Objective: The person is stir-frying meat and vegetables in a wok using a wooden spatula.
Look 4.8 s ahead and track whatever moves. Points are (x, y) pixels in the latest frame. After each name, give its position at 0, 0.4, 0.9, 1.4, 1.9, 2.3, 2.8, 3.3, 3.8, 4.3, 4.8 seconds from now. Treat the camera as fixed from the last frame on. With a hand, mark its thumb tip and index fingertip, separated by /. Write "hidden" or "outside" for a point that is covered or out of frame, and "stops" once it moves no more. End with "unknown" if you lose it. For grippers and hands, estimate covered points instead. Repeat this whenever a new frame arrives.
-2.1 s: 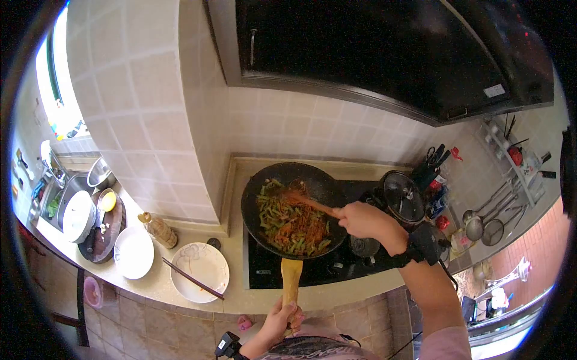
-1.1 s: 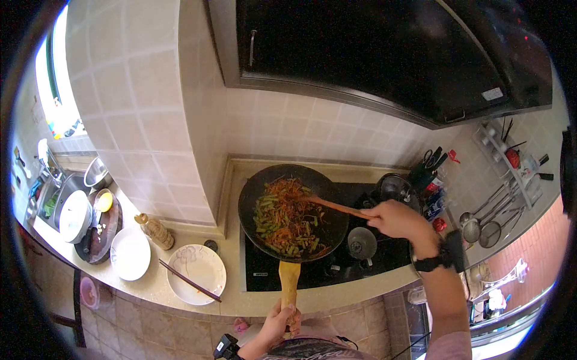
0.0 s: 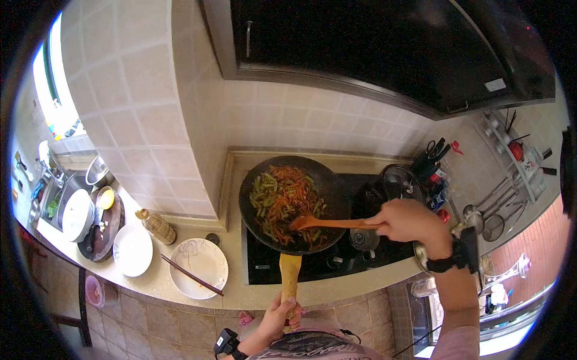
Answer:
wooden spatula: (337, 223) (323, 211) (360, 222) (326, 217) (318, 197) (321, 203) (313, 199) (329, 220) (335, 213) (343, 207) (373, 222)
right hand: (378, 231)/(367, 222) (363, 227)/(351, 216) (404, 220)/(392, 211) (373, 205)/(370, 202) (353, 188)/(359, 196) (358, 200)/(362, 209) (353, 223)/(348, 211) (363, 235)/(357, 226) (361, 233)/(354, 222) (365, 228)/(362, 219) (405, 240)/(398, 231)

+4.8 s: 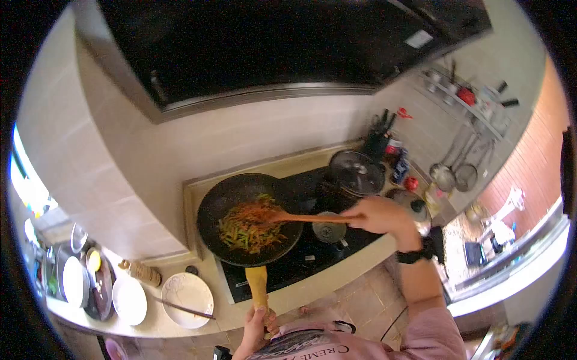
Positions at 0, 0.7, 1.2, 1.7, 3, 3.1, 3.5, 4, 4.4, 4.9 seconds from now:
wooden spatula: (312, 218) (281, 205) (306, 215) (282, 211) (272, 190) (257, 201) (237, 215) (277, 220) (252, 225) (282, 218)
right hand: (350, 226)/(342, 218) (318, 219)/(310, 210) (358, 207)/(348, 201) (323, 198)/(313, 191) (300, 190)/(305, 190) (289, 201)/(292, 200) (272, 217)/(269, 212) (326, 211)/(321, 207) (281, 213)/(286, 208) (322, 216)/(319, 214)

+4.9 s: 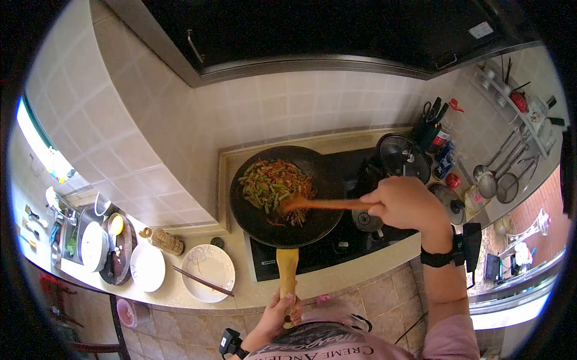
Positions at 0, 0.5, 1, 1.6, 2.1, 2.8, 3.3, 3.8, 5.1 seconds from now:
wooden spatula: (328, 204) (338, 208) (328, 199) (320, 186) (331, 211) (311, 190) (329, 235) (322, 205) (309, 190)
right hand: (373, 208)/(369, 204) (382, 222)/(378, 217) (367, 216)/(359, 205) (352, 207)/(349, 196) (379, 228)/(369, 215) (340, 215)/(335, 203) (382, 239)/(374, 228) (368, 221)/(358, 209) (338, 177)/(358, 173)

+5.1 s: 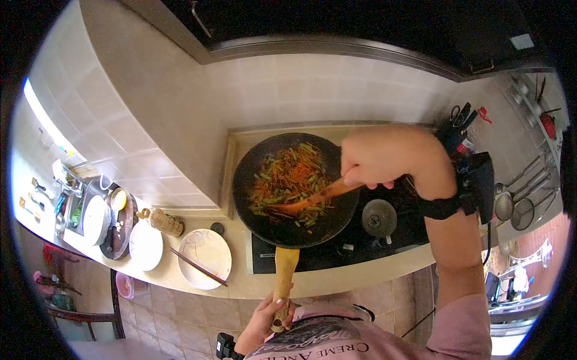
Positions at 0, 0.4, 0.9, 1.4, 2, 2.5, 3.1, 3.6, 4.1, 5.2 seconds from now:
wooden spatula: (316, 198) (316, 195) (323, 201) (358, 193) (349, 199) (337, 185) (305, 211) (319, 208) (320, 206) (339, 223)
right hand: (352, 187)/(376, 185) (361, 181)/(376, 188) (381, 218)/(376, 219) (397, 239)/(391, 221) (389, 244)/(382, 228) (361, 231)/(358, 214) (335, 249)/(328, 231) (360, 250)/(349, 233) (360, 244)/(348, 223) (380, 255)/(367, 235)

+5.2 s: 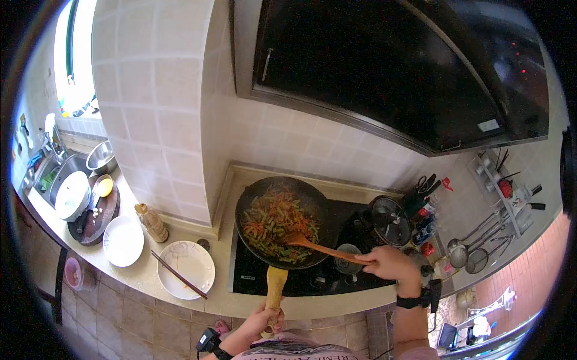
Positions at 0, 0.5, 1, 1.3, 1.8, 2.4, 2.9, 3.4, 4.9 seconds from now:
wooden spatula: (326, 250) (347, 239) (346, 237) (339, 239) (321, 245) (322, 249) (322, 249) (322, 249) (317, 240)
left hand: (279, 312)/(283, 300) (280, 311)/(284, 299) (278, 310)/(282, 299) (275, 309)/(280, 300) (270, 306)/(280, 304) (252, 313)/(263, 310) (245, 335)/(254, 328) (232, 323)/(242, 319) (242, 303)/(252, 299)
right hand: (362, 270)/(353, 256) (380, 259)/(370, 247) (379, 259)/(372, 247) (369, 264)/(364, 249) (354, 271)/(354, 254) (408, 220)/(407, 215) (387, 211)/(384, 205) (391, 248)/(388, 242) (354, 271)/(355, 256)

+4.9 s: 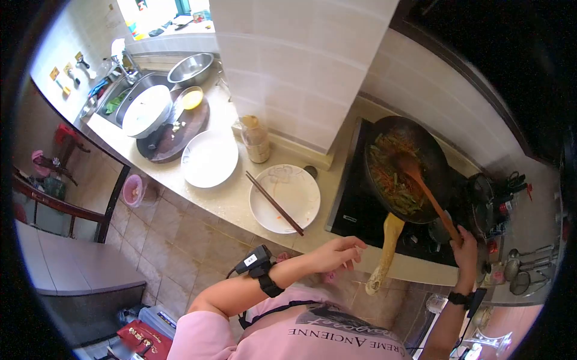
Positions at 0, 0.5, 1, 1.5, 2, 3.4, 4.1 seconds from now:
wooden spatula: (431, 198) (458, 214) (467, 201) (453, 188) (459, 183) (472, 170) (461, 210)
left hand: (358, 252)/(365, 249) (381, 260)/(385, 258) (394, 263)/(398, 260) (391, 262)/(396, 259) (393, 262)/(397, 260) (389, 262)/(393, 260) (389, 263)/(391, 258)
right hand: (454, 242)/(460, 228) (487, 246)/(484, 228) (501, 214)/(496, 206) (494, 196)/(487, 197) (500, 200)/(497, 199) (499, 190)/(496, 188) (491, 232)/(487, 220)

